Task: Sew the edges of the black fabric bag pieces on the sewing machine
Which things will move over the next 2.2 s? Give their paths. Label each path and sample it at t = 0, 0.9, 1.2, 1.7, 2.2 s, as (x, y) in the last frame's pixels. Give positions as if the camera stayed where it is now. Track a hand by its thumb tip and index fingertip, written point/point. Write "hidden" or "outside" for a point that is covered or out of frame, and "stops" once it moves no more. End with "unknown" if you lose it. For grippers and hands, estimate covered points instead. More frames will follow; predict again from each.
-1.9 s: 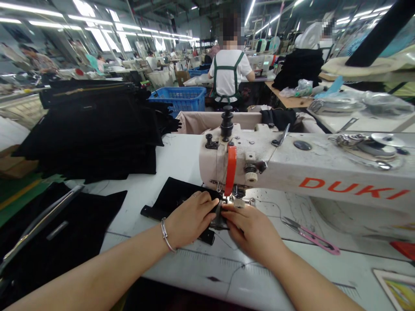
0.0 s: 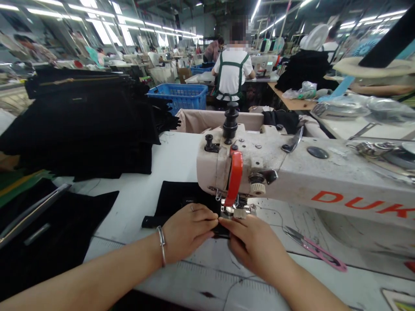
black fabric bag piece with zipper: (182, 202) (188, 182) (192, 177) (184, 189) (183, 185)
left hand: (214, 232)/(221, 225) (211, 209)/(215, 209) (210, 207)/(213, 206) (216, 211)/(218, 213) (216, 205)/(219, 206)
right hand: (235, 235)/(219, 222) (235, 214)/(237, 216) (237, 213)/(245, 223) (231, 221)/(224, 219) (231, 219)/(222, 211)

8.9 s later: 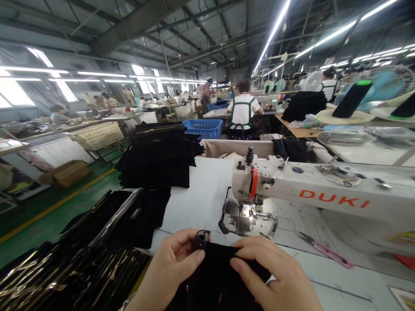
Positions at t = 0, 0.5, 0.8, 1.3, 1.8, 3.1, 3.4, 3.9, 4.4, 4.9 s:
black fabric bag piece with zipper: (214, 278) (216, 281) (193, 284) (219, 217) (211, 211) (210, 207) (210, 207) (217, 210) stops
left hand: (207, 252)/(207, 239) (211, 254)/(210, 250) (217, 249)/(217, 246) (237, 198)/(237, 200) (233, 220)/(243, 213) (234, 218)/(244, 212) (234, 220)/(244, 213) (235, 231)/(243, 224) (234, 221)/(243, 214) (235, 234)/(245, 228)
right hand: (240, 260)/(235, 262) (243, 262)/(245, 272) (237, 287)/(221, 283) (240, 223)/(237, 225) (246, 229)/(239, 227) (246, 229)/(237, 226) (246, 231)/(237, 227) (268, 228)/(260, 222) (248, 239)/(245, 238) (246, 242)/(242, 243)

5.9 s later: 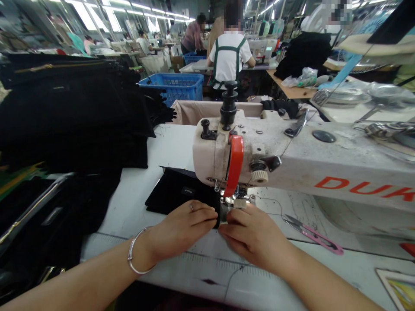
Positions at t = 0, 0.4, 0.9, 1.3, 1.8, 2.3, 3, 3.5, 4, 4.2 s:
black fabric bag piece with zipper: (183, 193) (184, 191) (184, 181) (183, 171) (181, 168) (184, 239) (193, 244) (194, 236) (195, 228) (191, 234)
left hand: (210, 227)/(219, 226) (210, 227)/(219, 226) (211, 209)/(219, 208) (215, 194)/(218, 194) (210, 189)/(220, 188) (200, 208)/(219, 203) (207, 220)/(219, 213) unknown
right hand: (226, 233)/(220, 232) (228, 235)/(218, 233) (226, 229)/(218, 216) (226, 226)/(218, 211) (227, 223)/(218, 212) (227, 227)/(214, 216) (230, 236)/(213, 222) unknown

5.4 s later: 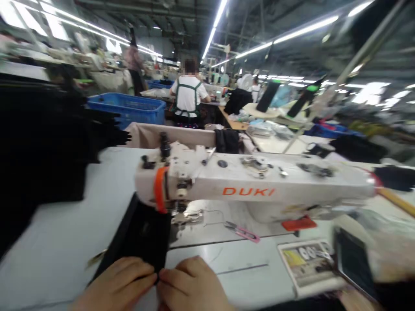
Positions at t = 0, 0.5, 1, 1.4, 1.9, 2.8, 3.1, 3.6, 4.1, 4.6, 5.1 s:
black fabric bag piece with zipper: (141, 235) (143, 223) (144, 211) (143, 203) (144, 190) (134, 253) (126, 251) (126, 218) (134, 203) (126, 213) (129, 204)

